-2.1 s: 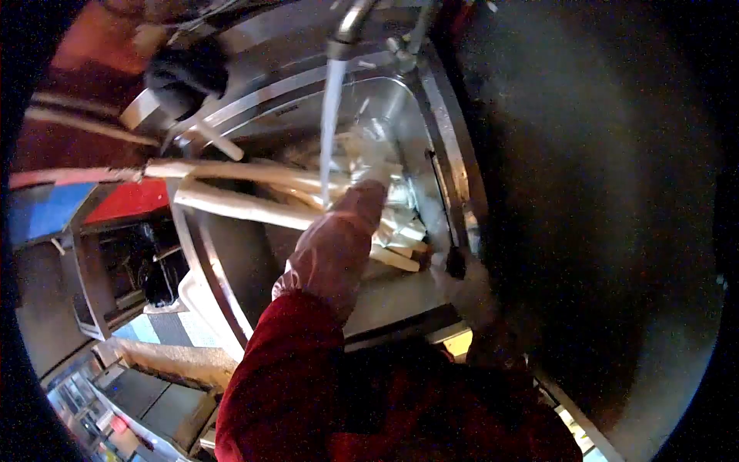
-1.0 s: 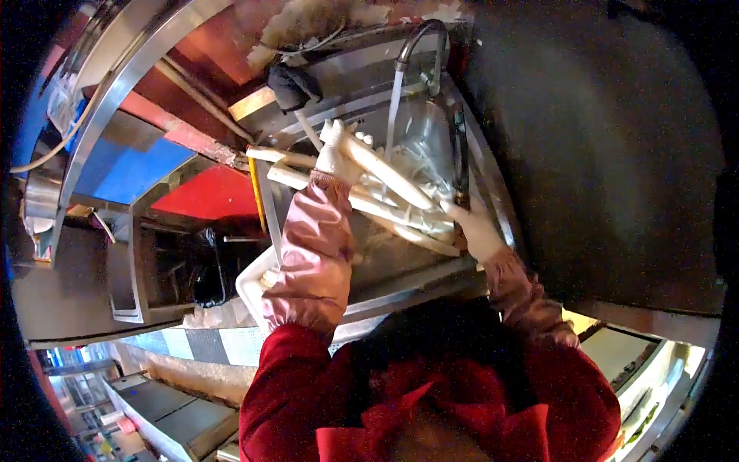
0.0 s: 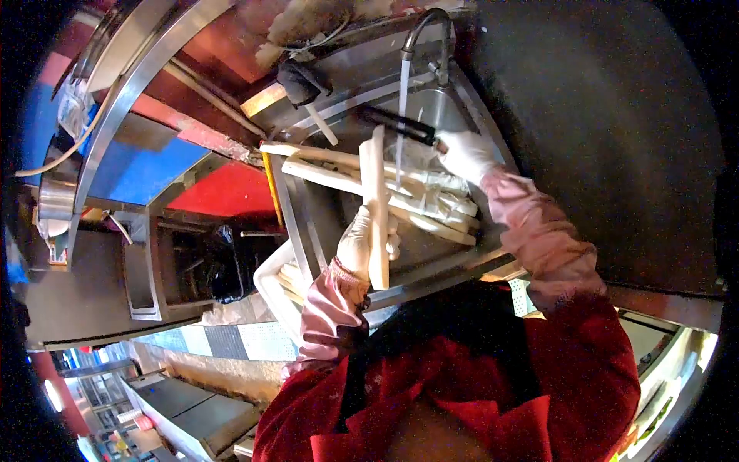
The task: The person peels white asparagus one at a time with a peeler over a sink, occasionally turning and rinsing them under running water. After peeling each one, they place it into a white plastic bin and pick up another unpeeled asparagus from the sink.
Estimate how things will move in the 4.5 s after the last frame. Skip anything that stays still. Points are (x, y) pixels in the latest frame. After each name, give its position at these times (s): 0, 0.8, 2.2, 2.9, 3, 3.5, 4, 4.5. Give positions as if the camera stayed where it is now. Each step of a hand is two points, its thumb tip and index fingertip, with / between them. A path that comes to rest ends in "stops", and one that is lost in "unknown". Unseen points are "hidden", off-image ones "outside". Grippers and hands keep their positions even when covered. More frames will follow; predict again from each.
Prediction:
black peeler: (402, 126) (380, 182) (402, 163) (382, 174) (388, 152) (396, 156) (379, 186) (411, 141)
short white asparagus: (375, 208) (371, 219) (387, 143) (387, 154) (386, 158) (386, 181) (385, 200) (293, 269)
left hand: (363, 205)/(388, 201) (362, 215)/(388, 214) (372, 130)/(397, 136) (372, 146)/(393, 152) (370, 155)/(389, 149) (377, 175)/(400, 176) (399, 218)/(404, 192) (315, 300)/(286, 285)
right hand: (443, 154)/(443, 145) (430, 211)/(431, 196) (443, 184)/(443, 171) (424, 188)/(431, 174) (422, 179)/(431, 162) (437, 174)/(434, 158) (422, 199)/(416, 183) (422, 171)/(427, 173)

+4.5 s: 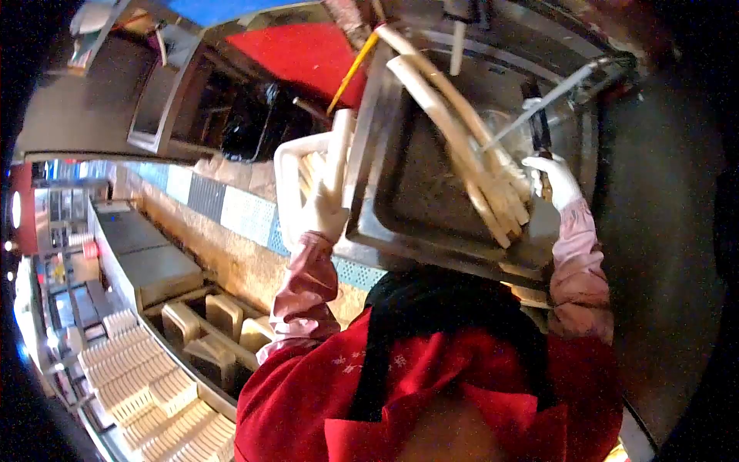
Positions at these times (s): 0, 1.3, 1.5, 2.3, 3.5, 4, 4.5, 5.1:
black peeler: (538, 129) (477, 172) (554, 165) (571, 200) (524, 110) (551, 123) (548, 114) (494, 128)
thick white asparagus: (453, 141) (436, 164) (463, 132) (560, 103) (523, 155) (504, 150) (519, 161) (507, 158)
left hand: (340, 208)/(318, 176) (395, 153)/(394, 148) (451, 141)/(446, 139) (549, 86)/(548, 91) (457, 180)/(484, 187) (468, 206)/(478, 184) (490, 207)/(500, 195) (478, 214)/(490, 178)
right hand: (529, 161)/(531, 165) (456, 215)/(462, 221) (519, 208)/(517, 215) (544, 220)/(536, 228) (533, 159)/(535, 150) (532, 152)/(530, 150) (524, 133)/(515, 133) (518, 179)/(527, 166)

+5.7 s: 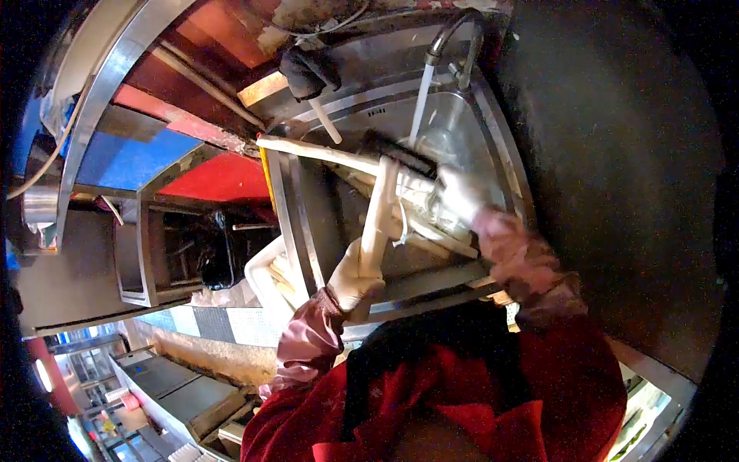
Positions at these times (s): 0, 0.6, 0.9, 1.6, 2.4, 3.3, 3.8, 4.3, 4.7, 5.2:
black peeler: (404, 157) (453, 123) (485, 132) (425, 146) (384, 199) (416, 195) (401, 160) (456, 198) (469, 192) (457, 187)
thick white asparagus: (374, 233) (381, 185) (393, 130) (416, 193) (387, 180) (285, 325) hidden hidden hidden hidden
slender white asparagus: hidden hidden hidden hidden hidden (386, 242) (386, 242) (396, 229) (402, 226) (382, 217)
left hand: (384, 278)/(372, 238) (339, 188)/(366, 164) (361, 108)/(389, 104) (429, 206)/(432, 180) (398, 215)/(396, 207) (298, 327)/(295, 328) (275, 266)/(263, 259) (417, 250)/(413, 249) (434, 215)/(442, 215) (397, 211)/(407, 214)
right hand: (438, 194)/(445, 180) (448, 152)/(441, 153) (463, 158)/(453, 160) (469, 178)/(468, 164) (437, 221)/(443, 208) (426, 228)/(432, 231) (416, 192)/(423, 190) (463, 237)/(469, 240) (472, 232)/(475, 236) (469, 229)/(475, 235)

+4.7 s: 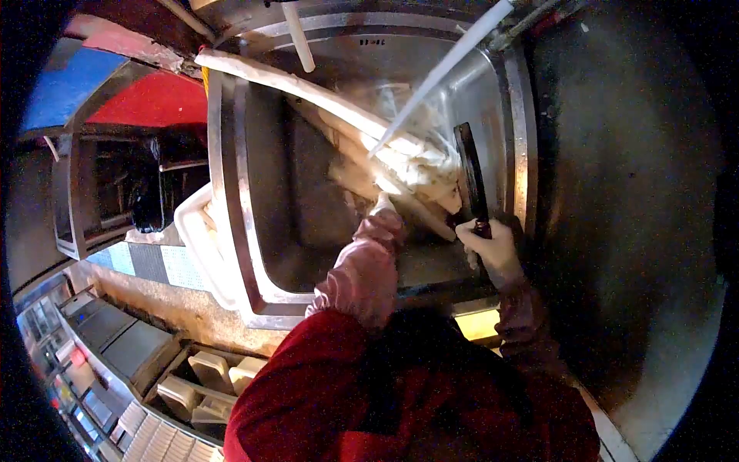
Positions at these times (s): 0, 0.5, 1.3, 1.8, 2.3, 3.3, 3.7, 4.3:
black peeler: (471, 179) (463, 172) (373, 158) (374, 146) (467, 131) (375, 141) (442, 100) (418, 92)
slender white asparagus: (367, 188) (347, 181) (341, 232) (359, 260) (373, 239) (352, 237) (342, 242) (342, 240)
left hand: (408, 183)/(417, 185) (368, 175)/(381, 181) (305, 244)/(362, 252) (305, 265)/(340, 300) (315, 277)/(331, 305) (344, 237)/(361, 226) (310, 229)/(358, 236) (303, 236)/(346, 265)
right hand: (463, 231)/(464, 235) (464, 231)/(468, 238) (423, 218)/(441, 210) (420, 204)/(431, 192) (463, 142)/(433, 146) (431, 205)/(436, 194) (459, 157)/(469, 158) (438, 153)/(438, 146)

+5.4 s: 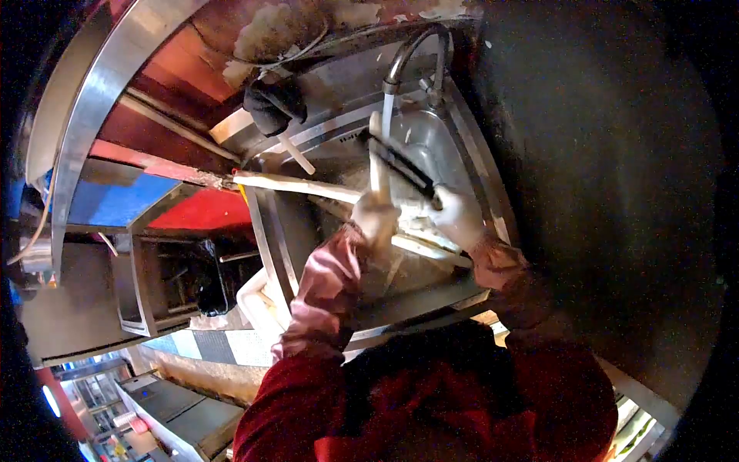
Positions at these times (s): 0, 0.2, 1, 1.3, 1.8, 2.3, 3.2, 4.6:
black peeler: (400, 165) (368, 192) (347, 225) (400, 163) (385, 161) (370, 180) (350, 214) (393, 238)
slender white asparagus: (379, 179) (377, 226) (354, 249) (350, 244) (356, 265) (340, 271) (350, 274) (284, 314)
left hand: (394, 210)/(395, 207) (392, 259)/(388, 229) (370, 284)/(354, 256) (346, 287)/(332, 269) (339, 278)/(374, 259) (360, 301)/(346, 256) (366, 304)/(360, 275) (300, 327)/(295, 324)
right hand: (426, 204)/(436, 200) (418, 208)/(419, 197) (396, 241)/(403, 231) (412, 196)/(420, 190) (376, 194)/(372, 194) (405, 213)/(402, 197) (401, 235)/(401, 224) (402, 272)/(410, 272)

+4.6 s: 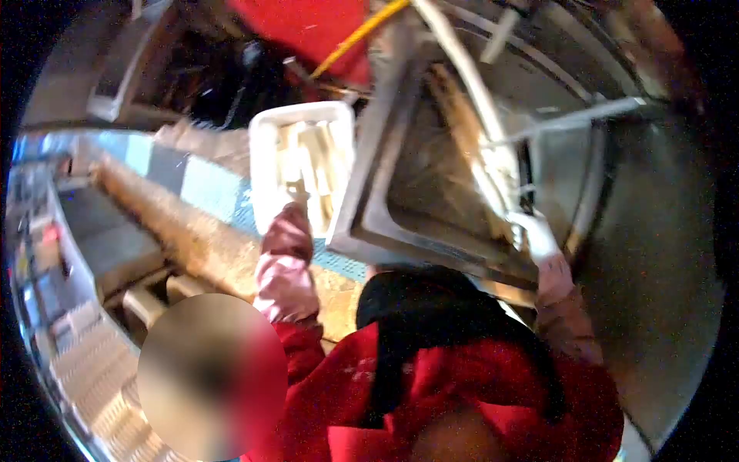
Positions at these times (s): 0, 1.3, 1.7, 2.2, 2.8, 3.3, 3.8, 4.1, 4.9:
black peeler: (525, 179) (575, 193) (586, 226) (576, 219) (536, 173) (536, 173) (589, 167) (607, 148) (561, 126)
long white asparagus: (483, 98) (508, 138) (575, 131) (542, 86) (526, 97) (497, 93) (541, 165) (538, 158) (520, 168)
left hand: (304, 192)/(296, 185) (537, 147)/(529, 148) (580, 135)/(575, 139) (551, 100)/(552, 107) (534, 46)/(533, 57) (467, 27)/(479, 52) (472, 167)/(480, 130) (489, 196)/(490, 168) (520, 195)/(513, 177)
right hand: (512, 213)/(513, 217) (549, 221)/(544, 224) (558, 252)/(554, 256) (551, 248)/(549, 254) (517, 206)/(516, 207) (511, 197)/(506, 202) (581, 149)/(572, 150) (593, 133)/(589, 136) (561, 182)/(567, 184)

